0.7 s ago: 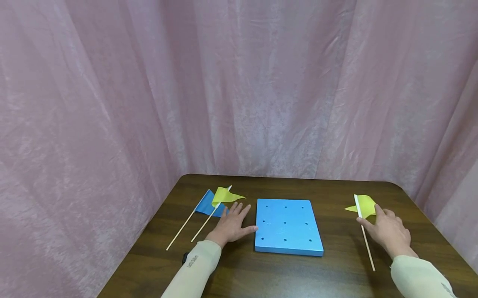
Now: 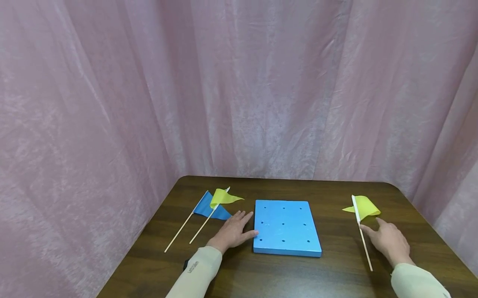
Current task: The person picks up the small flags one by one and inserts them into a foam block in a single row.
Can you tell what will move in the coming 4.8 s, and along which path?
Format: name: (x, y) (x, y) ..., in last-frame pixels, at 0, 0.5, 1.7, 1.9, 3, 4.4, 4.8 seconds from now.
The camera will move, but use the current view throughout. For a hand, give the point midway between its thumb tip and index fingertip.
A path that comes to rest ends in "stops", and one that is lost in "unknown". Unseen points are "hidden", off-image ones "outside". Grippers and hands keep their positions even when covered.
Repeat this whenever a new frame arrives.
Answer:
yellow flag on a wooden stick: (358, 221) (358, 221) (358, 221) (358, 222) (354, 219) (330, 183) (323, 186)
right hand: (366, 220) (364, 228) (357, 237) (357, 237) (357, 237) (324, 206) (317, 209)

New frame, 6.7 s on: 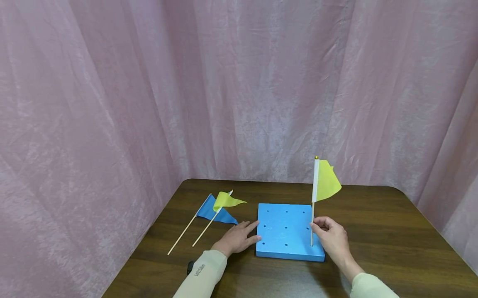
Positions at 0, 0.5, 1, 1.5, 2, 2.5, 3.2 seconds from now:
right hand: (309, 222) (308, 223) (309, 228) (310, 229) (311, 228) (312, 230) (312, 242)

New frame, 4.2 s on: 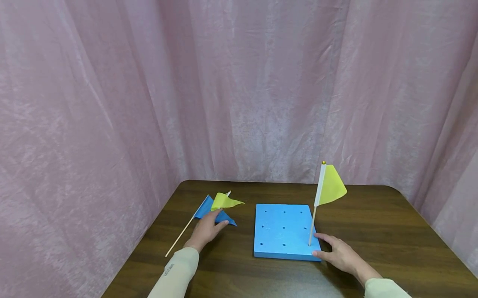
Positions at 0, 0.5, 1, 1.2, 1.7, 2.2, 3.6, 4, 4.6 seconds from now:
yellow flag on a wooden stick: (217, 209) (217, 209) (217, 209) (217, 209) (216, 212) (217, 212) (221, 189) (225, 181) (243, 180)

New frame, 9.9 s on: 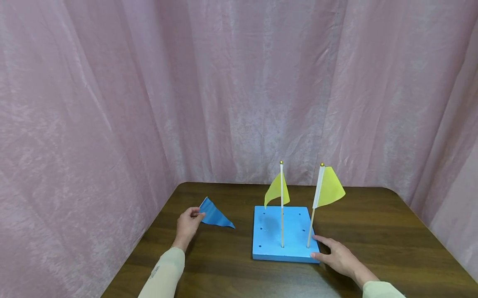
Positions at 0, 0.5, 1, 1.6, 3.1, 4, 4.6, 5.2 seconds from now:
blue flag on a wooden stick: (198, 212) (198, 212) (198, 212) (194, 217) (195, 219) (206, 197) (220, 191) (231, 189)
left hand: (201, 211) (186, 219) (182, 225) (179, 230) (180, 232) (201, 211) (216, 205) (230, 205)

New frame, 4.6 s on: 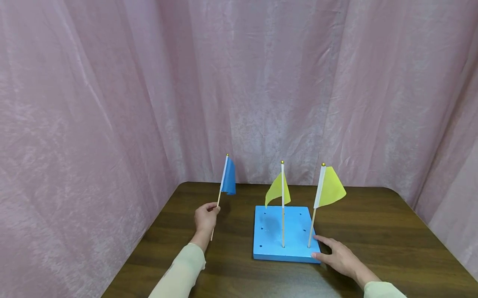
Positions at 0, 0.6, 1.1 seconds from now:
blue flag on a wooden stick: (221, 191) (232, 189) (241, 190)
left hand: (217, 205) (231, 204) (241, 206)

